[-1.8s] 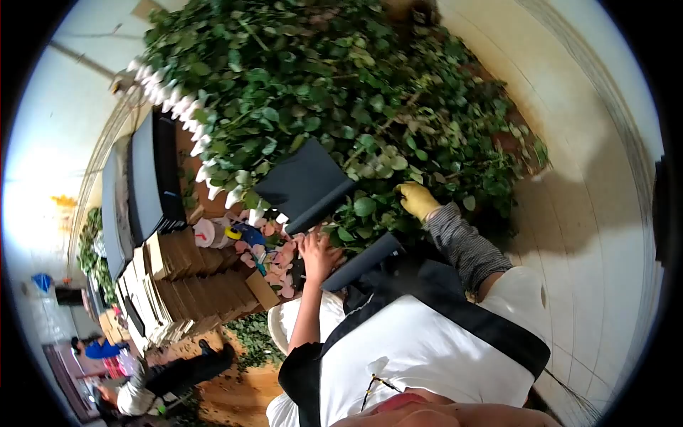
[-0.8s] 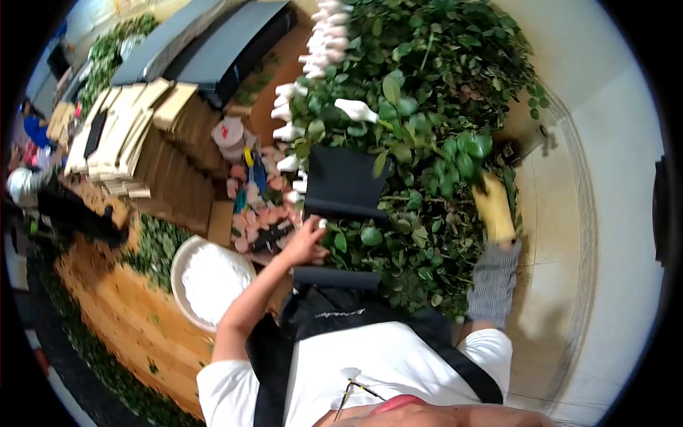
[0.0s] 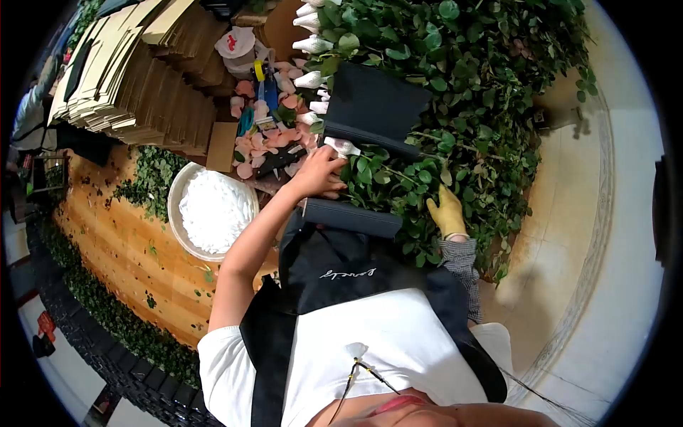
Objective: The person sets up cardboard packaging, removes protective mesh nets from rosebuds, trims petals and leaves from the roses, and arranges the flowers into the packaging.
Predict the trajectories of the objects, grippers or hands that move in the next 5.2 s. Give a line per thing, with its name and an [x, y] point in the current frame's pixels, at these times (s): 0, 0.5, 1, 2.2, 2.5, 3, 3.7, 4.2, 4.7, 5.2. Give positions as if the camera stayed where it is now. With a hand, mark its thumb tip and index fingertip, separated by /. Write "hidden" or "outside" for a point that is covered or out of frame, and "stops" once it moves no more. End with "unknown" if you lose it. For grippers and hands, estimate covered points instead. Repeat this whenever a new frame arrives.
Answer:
pink rose with leafy stem: [403, 176] [376, 155] [371, 156] [376, 161] [380, 160] [380, 152] [381, 150] [380, 150] [385, 155] [386, 157]
pink rose with leafy stem: hidden hidden hidden [363, 167] [368, 161] [363, 159] [354, 155] [365, 164] stops
left hand: [343, 185]/[345, 162] [333, 170]/[323, 168] [286, 147]/[285, 152] [337, 153]/[333, 151] [279, 132]/[282, 146] [337, 162]/[334, 163] [322, 149]/[320, 150] [320, 147]/[319, 151] [320, 148]/[320, 149] [336, 156]/[327, 152]
right hand: [430, 200]/[442, 184] [354, 174]/[363, 170] [361, 176]/[358, 165] [364, 167]/[370, 169] [367, 158]/[372, 161] [360, 162]/[366, 162] [363, 163]/[364, 160] [364, 165]/[374, 168] stops

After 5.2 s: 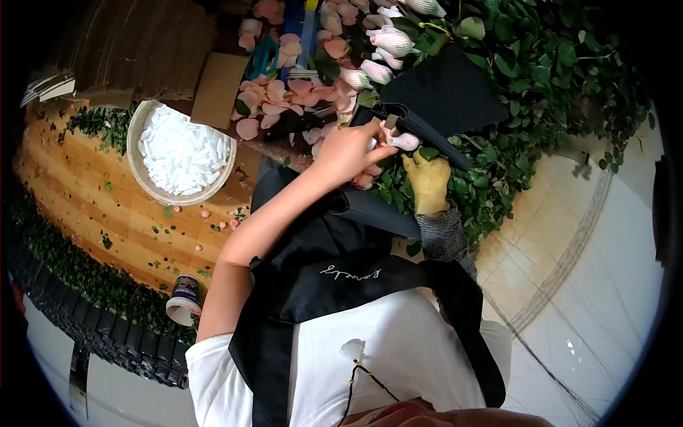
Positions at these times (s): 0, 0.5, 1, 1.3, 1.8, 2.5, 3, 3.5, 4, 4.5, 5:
pink rose with leafy stem: [427, 152] [423, 151] [425, 147] [426, 147] [414, 148] [412, 146] [409, 146] [409, 146] [409, 144] [407, 143] [401, 139]
white mesh bud net: [402, 140] [329, 140] hidden hidden hidden hidden hidden hidden hidden hidden hidden
left hand: [392, 152]/[377, 138] [309, 137]/[311, 135] [366, 148]/[364, 129] [337, 128]/[336, 127] [343, 151]/[344, 149] [351, 150]/[353, 147] [382, 178]/[377, 174] [380, 183]/[375, 177] [370, 149]/[359, 124] [383, 155]/[378, 132] [361, 139]/[359, 126]
right hand: [403, 156]/[411, 154] [407, 153]/[413, 146] [413, 161]/[407, 149] [396, 153]/[402, 141] [395, 169]/[398, 154] [386, 171]/[390, 152] [389, 171]/[391, 152] [396, 167]/[401, 155] [396, 164]/[398, 147] [403, 159]/[406, 138] [393, 154]/[398, 133]

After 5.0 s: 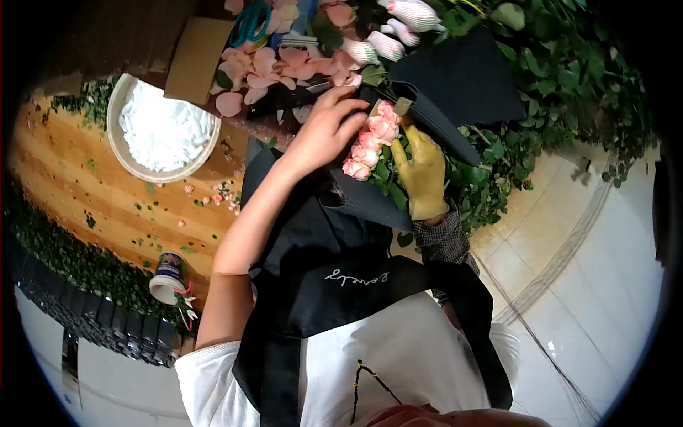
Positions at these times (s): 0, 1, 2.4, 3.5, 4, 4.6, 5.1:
black corrugated wrapping sheet: [454, 88] [454, 88] [454, 88] [517, 263] [378, 173] [375, 165] [359, 169]
small brown cardboard piece: [197, 60] [197, 60] [197, 60] [197, 60] [197, 60] [198, 51] [327, 207]
left hand: [362, 122]/[360, 106] [342, 106]/[328, 112] [354, 121]/[350, 115] [392, 144]/[383, 141] [294, 126]/[295, 113] [200, 75]/[174, 67] [319, 216]/[323, 183]
right hand: [396, 142]/[405, 119] [394, 142]/[407, 118] [398, 143]/[406, 127] [519, 324]/[529, 315] [395, 178]/[406, 139] [386, 173]/[406, 133] [384, 171]/[403, 131]

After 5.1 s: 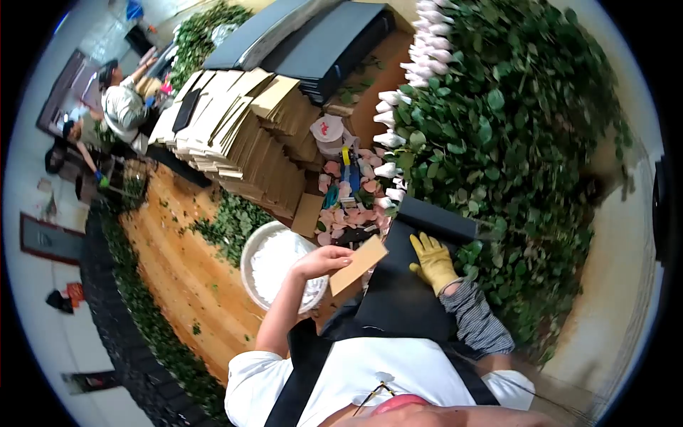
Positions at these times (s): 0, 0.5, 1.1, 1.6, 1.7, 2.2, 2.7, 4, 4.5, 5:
black corrugated wrapping sheet: [406, 278] [408, 296] [435, 258] [441, 273] [441, 264] [444, 258] [446, 262] [448, 240] stops
small brown cardboard piece: [359, 265] [407, 249] [403, 248] [410, 246] [407, 244] [408, 243] [409, 241] [410, 235] stops
pink rose with leafy stem: hidden hidden hidden hidden hidden [468, 145] [474, 146] [464, 278] [455, 282] [455, 282]
left hand: [351, 263]/[359, 257] [401, 246]/[392, 250] [411, 302]/[418, 289] [407, 266]/[398, 263] [409, 266]/[401, 262] [411, 262]/[404, 257] [414, 265]/[406, 260] [402, 224]/[409, 245] [396, 270]/[408, 253] [395, 267]/[408, 258]
right hand: [412, 266]/[415, 236] [416, 259]/[421, 242] [409, 273]/[411, 245] [423, 255]/[419, 239] [463, 222]/[460, 204] [498, 159]/[496, 152] [518, 159]/[519, 139] [496, 297]/[492, 292] [512, 197]/[514, 176] [491, 156]/[487, 146]

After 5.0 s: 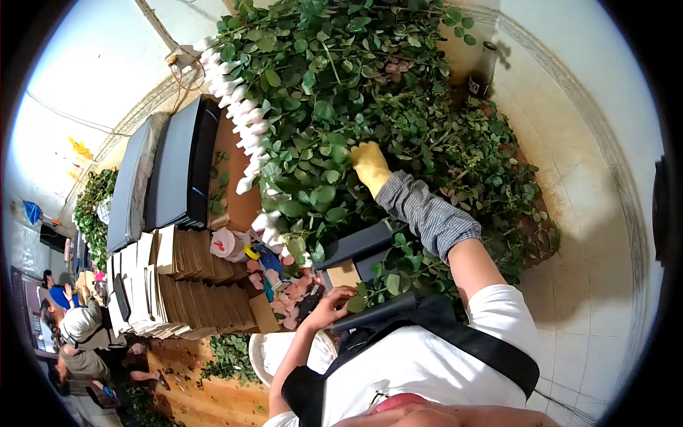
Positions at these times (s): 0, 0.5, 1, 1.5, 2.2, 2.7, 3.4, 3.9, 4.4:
pink rose with leafy stem: [336, 181] [354, 161] [341, 161] [345, 139] [392, 272] [394, 273] [394, 273] hidden hidden
pink rose with leafy stem: hidden hidden hidden hidden hidden [343, 173] [339, 117] [395, 262] [395, 268]
left hand: [349, 308]/[353, 293] [353, 308]/[353, 293] [355, 301]/[352, 296] [354, 299]/[351, 294] [351, 303]/[349, 278] [350, 309]/[351, 287] [354, 295]/[352, 283] stops
right hand: [356, 156]/[348, 151] [394, 139]/[393, 132] [351, 153]/[343, 138] [363, 119]/[365, 120] [412, 273]/[405, 268] [364, 165]/[356, 156] [382, 112]/[377, 109] [429, 253]/[427, 256] [344, 167]/[335, 150]

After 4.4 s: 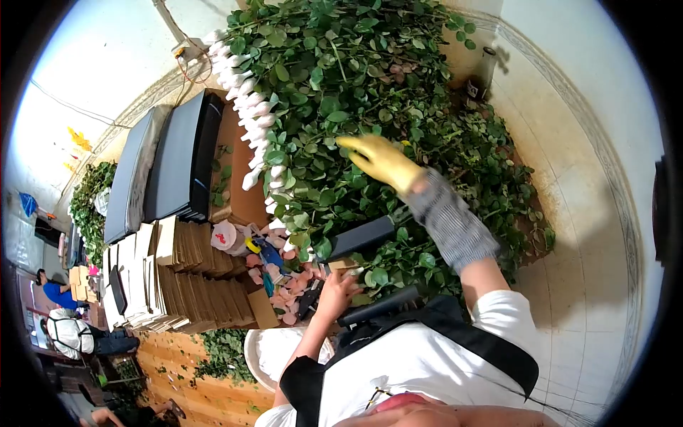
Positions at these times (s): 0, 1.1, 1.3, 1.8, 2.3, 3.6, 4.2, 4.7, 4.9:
pink rose with leafy stem: [398, 280] [398, 280] [398, 280] [398, 280] [398, 280] [398, 280] [398, 280] [398, 280] [378, 293]
pink rose with leafy stem: hidden [401, 247] [403, 256] [400, 257] [400, 257] [414, 242] [405, 243] [381, 245] [381, 245]
green plastic tie strip: hidden hidden hidden [367, 141] [383, 123] [367, 145] stops
left hand: [358, 289]/[355, 277] [356, 288]/[349, 267] [354, 289]/[346, 269] [356, 289]/[347, 268] [347, 289]/[347, 268] [357, 289]/[346, 272] [360, 289]/[352, 271] [346, 292]/[337, 275] [330, 295]/[339, 303]
right hand: [352, 159]/[343, 143] [436, 242]/[429, 235] [438, 257]/[430, 254] [384, 189]/[380, 183] [403, 118]/[405, 112] [491, 228]/[490, 220] [427, 238]/[427, 239] [354, 291]/[341, 280] [362, 299]/[362, 292]

